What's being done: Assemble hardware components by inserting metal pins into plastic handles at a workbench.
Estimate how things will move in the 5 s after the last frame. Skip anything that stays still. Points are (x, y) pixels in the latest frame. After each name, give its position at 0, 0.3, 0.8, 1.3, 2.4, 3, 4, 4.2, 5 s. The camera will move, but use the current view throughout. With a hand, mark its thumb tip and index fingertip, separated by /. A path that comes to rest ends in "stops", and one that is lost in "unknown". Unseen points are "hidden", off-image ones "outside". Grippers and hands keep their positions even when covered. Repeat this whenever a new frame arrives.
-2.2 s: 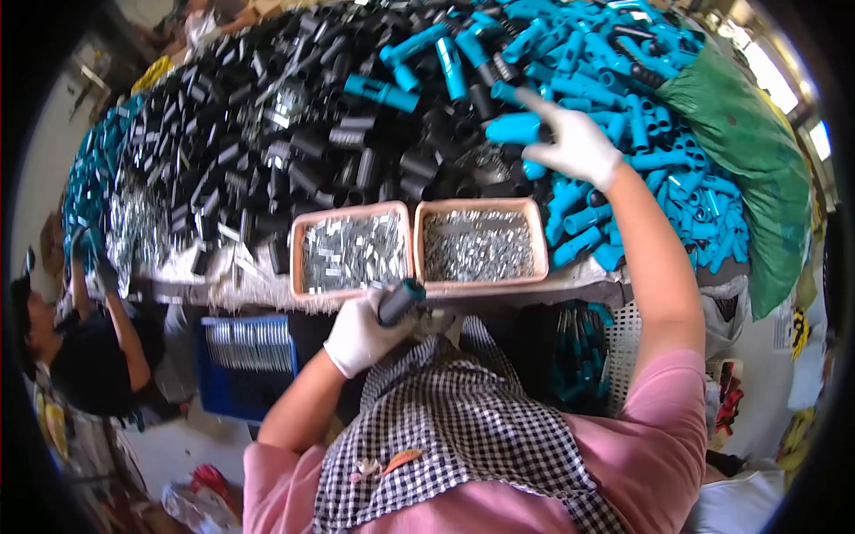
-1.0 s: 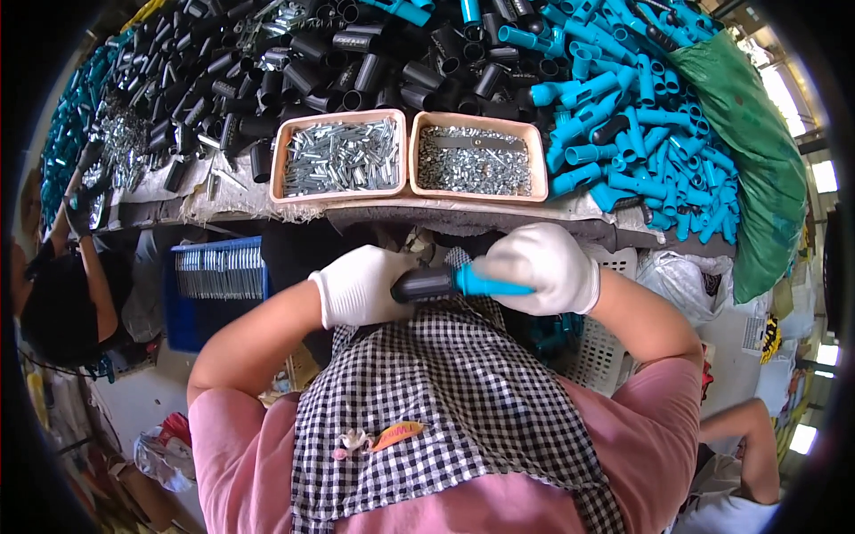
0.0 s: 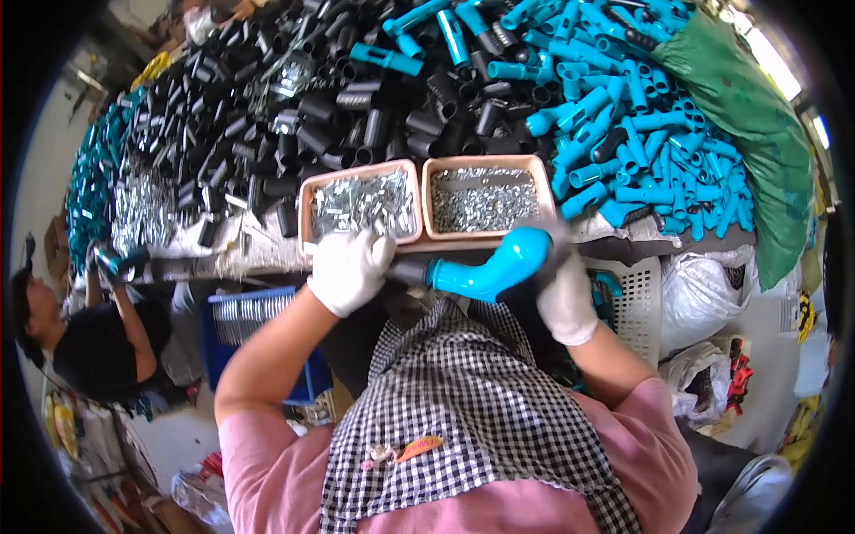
teal pistol-grip handle: (500, 268) (493, 263) (508, 314) (508, 299) (409, 286) (355, 325) hidden hidden hidden
black and teal barrel with metal tube: (401, 270) (402, 263) (432, 337) (423, 320) (348, 199) (403, 268) (407, 288) (405, 283) (441, 317)
short metal nozzle cap: hidden hidden hidden hidden hidden hidden hidden (482, 88) (457, 310)
left hand: (387, 264)/(394, 247) (395, 272)/(394, 253) (419, 333)/(419, 319) (416, 326)/(420, 302) (314, 184)/(306, 160) (402, 280)/(408, 276) (421, 286)/(433, 289) (421, 278)/(436, 271) (467, 334)/(459, 303)
right hand: (563, 261)/(515, 226) (575, 305)/(561, 216) (547, 230)/(492, 193) (535, 257)/(497, 204) (416, 321)/(395, 224) (477, 96)/(480, 96) (489, 99)/(491, 102) (499, 79)/(489, 75) (486, 315)/(466, 308)

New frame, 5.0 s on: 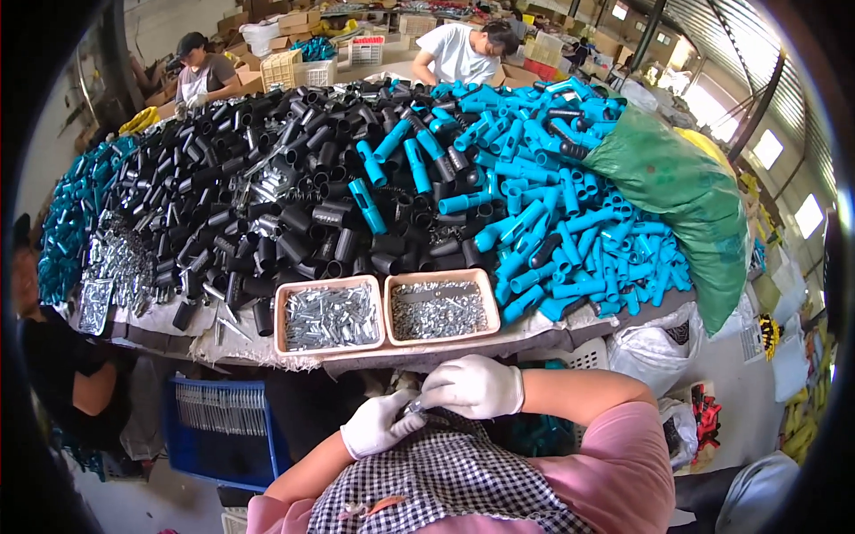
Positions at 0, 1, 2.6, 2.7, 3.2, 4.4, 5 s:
teal pistol-grip handle: hidden hidden (339, 441) (342, 442) hidden (435, 386) (439, 406)
black and teal barrel with metal tube: (403, 413) (412, 414) (418, 417) (425, 417) (422, 413) (375, 390) (423, 404)
short metal nozzle cap: (418, 405) (437, 403) (445, 401) (438, 409) (436, 404) (325, 388) hidden
left hand: (428, 424)/(418, 400) (432, 427)/(415, 408) (437, 429)/(421, 412) (442, 430)/(422, 416) (439, 427)/(422, 416) (344, 374)/(358, 376) (438, 386)/(446, 382)
right hand: (443, 407)/(425, 402) (424, 425)/(425, 390) (442, 422)/(454, 389) (438, 420)/(437, 397) (440, 416)/(449, 400) (433, 397)/(417, 372) (431, 398)/(428, 401)

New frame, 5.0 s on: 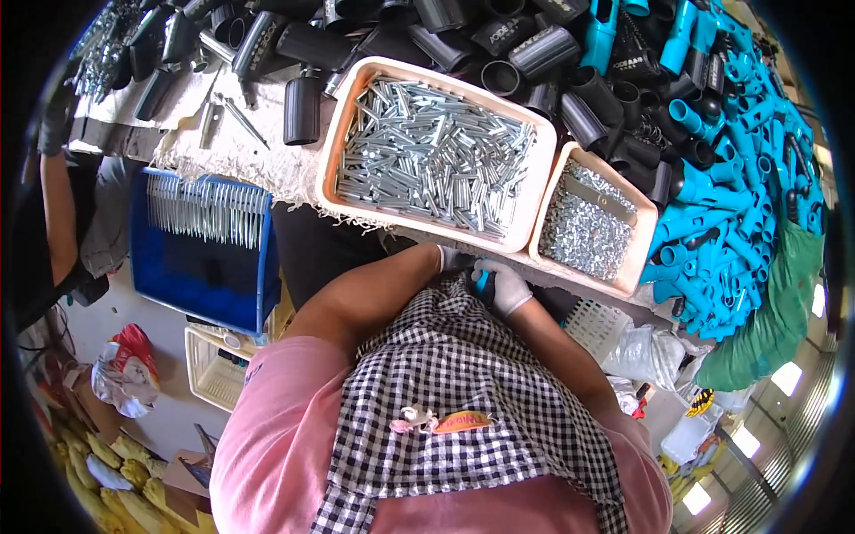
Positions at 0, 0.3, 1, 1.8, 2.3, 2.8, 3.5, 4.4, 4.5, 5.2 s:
teal pistol-grip handle: (481, 280) hidden hidden hidden (537, 367) hidden hidden hidden hidden hidden
black and teal barrel with metal tube: (462, 264) hidden hidden (452, 280) (557, 329) hidden hidden hidden hidden hidden
left hand: (487, 251)/(496, 247) (482, 245)/(485, 239) (458, 249)/(453, 242) (426, 202)/(434, 216) (565, 312)/(592, 303) (565, 253)/(570, 245) (549, 274)/(564, 259) (491, 223)/(493, 215) (492, 224)/(493, 215) unknown
right hand: (477, 268)/(471, 267) (427, 233)/(423, 228) (414, 244)/(404, 232) (490, 339)/(479, 306) (535, 356)/(534, 340) (524, 312)/(525, 303) (647, 114)/(653, 88) (590, 63)/(584, 61) (591, 66)/(586, 55) (592, 67)/(592, 62)

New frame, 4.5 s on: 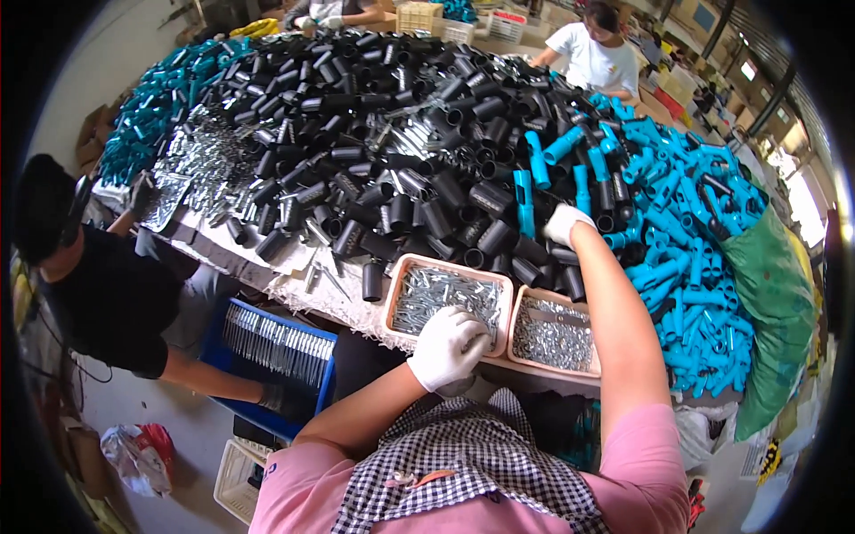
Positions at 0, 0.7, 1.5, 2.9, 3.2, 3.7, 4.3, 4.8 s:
slotted steel tube: hidden (561, 208) (554, 306) (528, 410) (542, 393) (557, 375) (532, 369) (501, 416)
left hand: (478, 340)/(478, 335) (370, 123)/(360, 109) (387, 177)/(397, 164) (444, 317)/(422, 298) (427, 296)/(412, 301) (446, 277)/(441, 279) (459, 368)/(462, 353) (481, 435)/(488, 404)
right hand: (541, 229)/(538, 222) (542, 230)/(543, 225) (567, 307)/(548, 309) (514, 431)/(507, 402) (525, 412)/(526, 383) (535, 392)/(541, 363) (559, 394)/(568, 388) (529, 428)/(532, 424)

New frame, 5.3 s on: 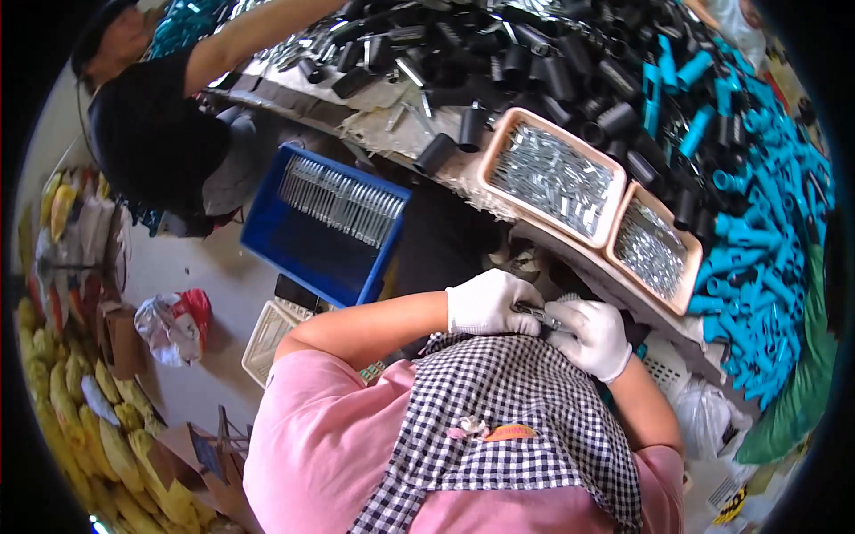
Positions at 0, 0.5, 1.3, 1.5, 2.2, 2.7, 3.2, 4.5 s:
slotted steel tube: (545, 319) (558, 300) (554, 302) (550, 305) (575, 313) (576, 308) (582, 302) (596, 282)
long steel firing pin: hidden hidden hidden (353, 190) (519, 252) (538, 264) (547, 266) (528, 241)
left hand: (534, 328)/(533, 299) (353, 196)/(346, 198) (337, 200)/(333, 198) (350, 179)/(358, 180) (512, 228)/(506, 225) (539, 244)/(540, 248) (531, 228)/(542, 244) (489, 202)/(506, 206)
right hand: (554, 334)/(554, 310) (562, 319)/(565, 302) (554, 324)/(561, 298) (557, 327)/(558, 297) (577, 329)/(586, 318) (576, 324)/(589, 312) (584, 321)/(598, 309) (589, 296)/(605, 280)

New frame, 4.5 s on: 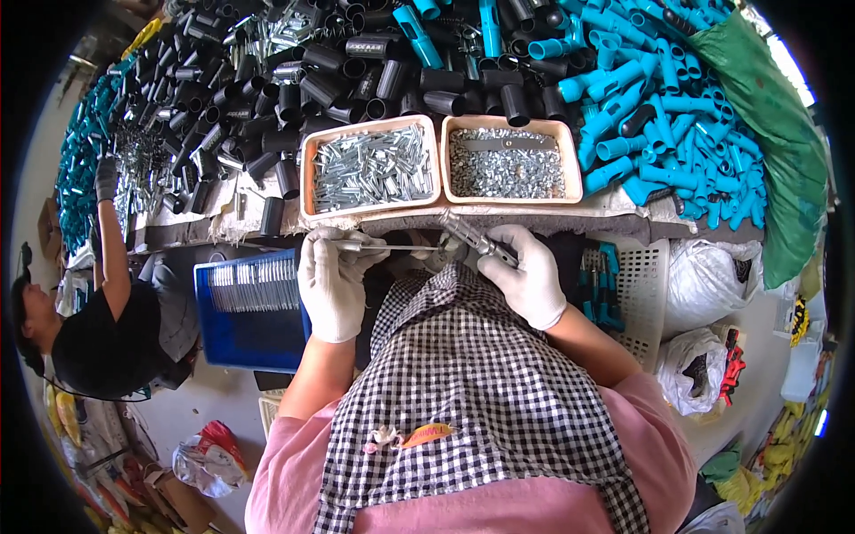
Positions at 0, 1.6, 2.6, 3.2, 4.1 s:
slotted steel tube: (478, 239) (479, 147) (486, 155) (480, 160) (489, 207)
long steel firing pin: (379, 247) hidden hidden hidden (456, 277)
left hand: (321, 238)/(339, 231) (330, 220)/(335, 205) (281, 215)/(278, 224) (269, 45)/(263, 48) (467, 271)/(480, 255)
right hand: (479, 257)/(488, 231) (481, 127)/(470, 115) (491, 130)/(478, 120) (479, 139)/(470, 128) (519, 160)/(501, 162)

